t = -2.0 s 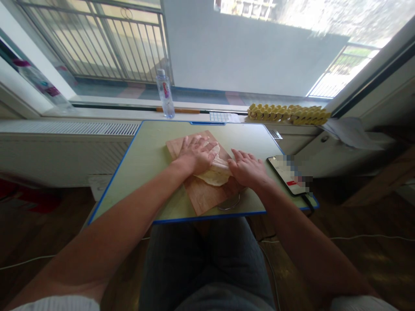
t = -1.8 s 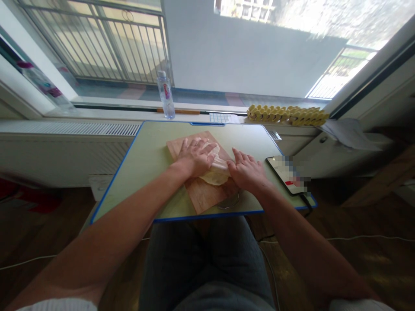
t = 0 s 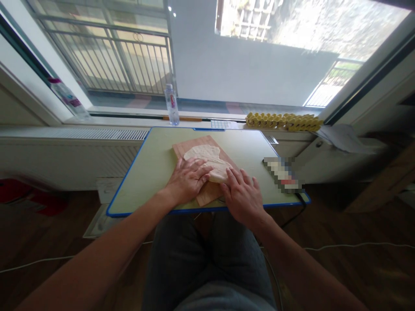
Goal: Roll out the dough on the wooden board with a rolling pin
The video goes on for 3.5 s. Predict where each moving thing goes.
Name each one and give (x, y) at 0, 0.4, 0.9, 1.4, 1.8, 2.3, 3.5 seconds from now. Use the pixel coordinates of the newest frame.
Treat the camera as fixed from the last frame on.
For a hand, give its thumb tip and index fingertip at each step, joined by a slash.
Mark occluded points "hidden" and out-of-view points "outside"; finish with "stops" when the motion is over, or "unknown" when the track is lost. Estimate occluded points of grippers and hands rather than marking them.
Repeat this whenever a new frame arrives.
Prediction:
wooden rolling pin: (215, 178) (216, 177) (225, 172) (223, 164) (223, 162) stops
left hand: (209, 176)/(213, 168) (208, 175)/(212, 166) (213, 159)/(215, 153) (206, 168)/(207, 157) (211, 160)/(212, 152) (216, 149)/(216, 144) (221, 148)/(222, 144)
right hand: (223, 183)/(227, 169) (223, 195)/(226, 176) (220, 197)/(228, 175) (217, 188)/(226, 168) (221, 177)/(228, 162) (231, 163)/(231, 155) (234, 167)/(233, 165)

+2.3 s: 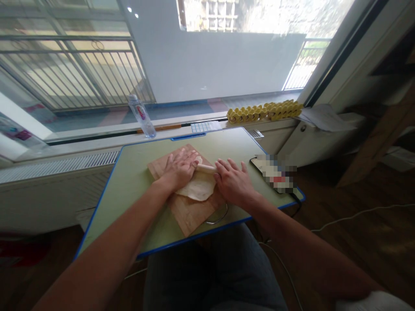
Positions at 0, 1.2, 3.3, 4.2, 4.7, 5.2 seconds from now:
wooden rolling pin: (206, 168) (208, 172) (177, 166) (187, 167) (190, 168) (191, 167)
flat sheet of dough: (193, 179) (193, 179) (171, 179) (179, 180) stops
wooden cutting board: (188, 187) (188, 187) (172, 187) (177, 182) stops
left hand: (197, 161)/(198, 154) (202, 159)/(204, 152) (168, 146)/(167, 155) (170, 152)/(170, 149) (175, 162)/(177, 153) (175, 164)/(178, 154)
right hand: (215, 174)/(214, 164) (219, 179)/(218, 175) (200, 173)/(199, 168) (211, 161)/(207, 156) (204, 153)/(203, 148) (206, 153)/(205, 146)

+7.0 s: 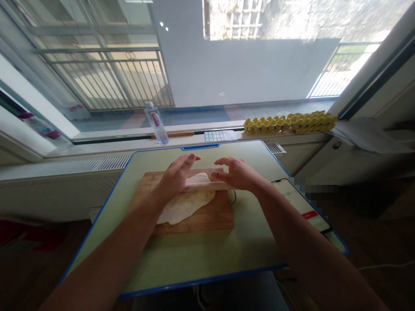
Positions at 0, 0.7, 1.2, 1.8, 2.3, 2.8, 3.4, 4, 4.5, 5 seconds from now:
wooden rolling pin: (206, 187) (205, 188) (203, 192) (202, 193) (202, 194) (205, 191) (193, 194) (194, 191) stops
left hand: (193, 153)/(201, 158) (175, 145)/(192, 178) (188, 154)/(177, 179) (190, 160)/(189, 171) (190, 170)/(183, 172) (190, 185)/(184, 189) (193, 171)/(196, 170) (195, 177)/(194, 168) (193, 175)/(191, 166) (192, 172)/(191, 165)
right hand: (213, 174)/(214, 166) (217, 194)/(212, 186) (216, 194)/(214, 188) (215, 193)/(214, 188) (216, 194)/(214, 187) (218, 195)/(215, 188) (205, 196)/(204, 189) (206, 184)/(209, 169) (207, 182)/(214, 167) (207, 180)/(214, 162)

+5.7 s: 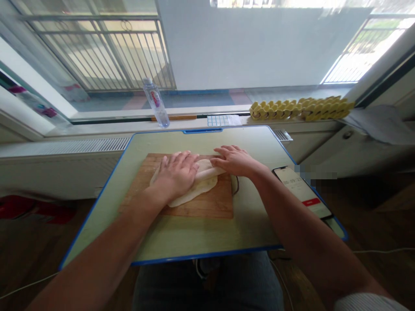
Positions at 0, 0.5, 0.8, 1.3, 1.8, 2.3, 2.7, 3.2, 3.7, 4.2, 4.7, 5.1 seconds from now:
wooden rolling pin: (203, 175) (204, 174) (206, 178) (207, 178) (207, 177) (208, 178) (212, 179) (211, 182) (211, 182) (211, 183) stops
left hand: (196, 165)/(196, 156) (197, 165)/(197, 156) (198, 170)/(198, 159) (200, 173)/(198, 162) (202, 173)/(200, 160) (202, 172)/(201, 160) (205, 175)/(204, 163) (208, 182)/(207, 166) (212, 186)/(209, 167) (215, 189)/(209, 169) (223, 204)/(210, 171) (224, 207)/(211, 172)
right hand: (211, 160)/(214, 149) (213, 153)/(216, 144) (212, 156)/(216, 147) (210, 157)/(215, 147) (211, 157)/(216, 148) (213, 157)/(217, 150) (216, 160)/(218, 152) (220, 163)/(220, 155) (222, 164)/(221, 154) stops

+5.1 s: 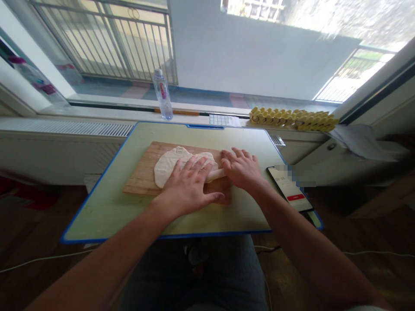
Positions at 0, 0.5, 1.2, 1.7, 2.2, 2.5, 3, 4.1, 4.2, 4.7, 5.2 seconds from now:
wooden rolling pin: (211, 176) (212, 179) (213, 177) (209, 190) (200, 191) (192, 176) (193, 178) (195, 182) (194, 184) (195, 183) (194, 178)
left hand: (223, 194)/(213, 164) (225, 199)/(216, 166) (225, 196)/(216, 166) (227, 219)/(223, 185) (176, 198)/(181, 188) (168, 180)/(171, 171) (182, 150)/(180, 146) (184, 163)/(185, 154) (184, 166)/(185, 156) (185, 164)/(185, 152) (184, 156)/(181, 147)
right hand: (226, 159)/(224, 150) (228, 163)/(226, 152) (229, 163)/(227, 153) (233, 181)/(231, 170) (230, 193)/(229, 183) (218, 184)/(219, 175) (213, 154)/(217, 149) (213, 159)/(217, 150) (213, 161)/(217, 150) (213, 161)/(217, 149) (212, 154)/(219, 144)

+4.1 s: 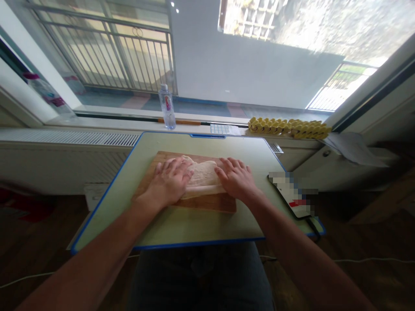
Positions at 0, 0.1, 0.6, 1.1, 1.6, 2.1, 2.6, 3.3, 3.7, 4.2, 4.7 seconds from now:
wooden rolling pin: (200, 190) (200, 192) (200, 190) (199, 185) (201, 196) (200, 181) (205, 181) (204, 173) (205, 170) (206, 179) (205, 175)
left hand: (190, 171)/(190, 162) (190, 174)/(190, 164) (191, 173)/(190, 161) (190, 165)/(186, 156) (190, 182)/(189, 168) (188, 156)/(185, 152) (196, 168)/(196, 159) (200, 164)/(197, 154) (200, 158)/(195, 154) (204, 167)/(197, 157) (201, 158)/(196, 155)
right hand: (217, 167)/(220, 158) (218, 169)/(221, 159) (217, 169)/(220, 158) (216, 163)/(222, 152) (219, 178)/(223, 163) (216, 157)/(222, 151) (214, 162)/(220, 154) (212, 161)/(217, 153) (213, 156)/(216, 153) (214, 161)/(218, 157) (213, 155)/(218, 154)

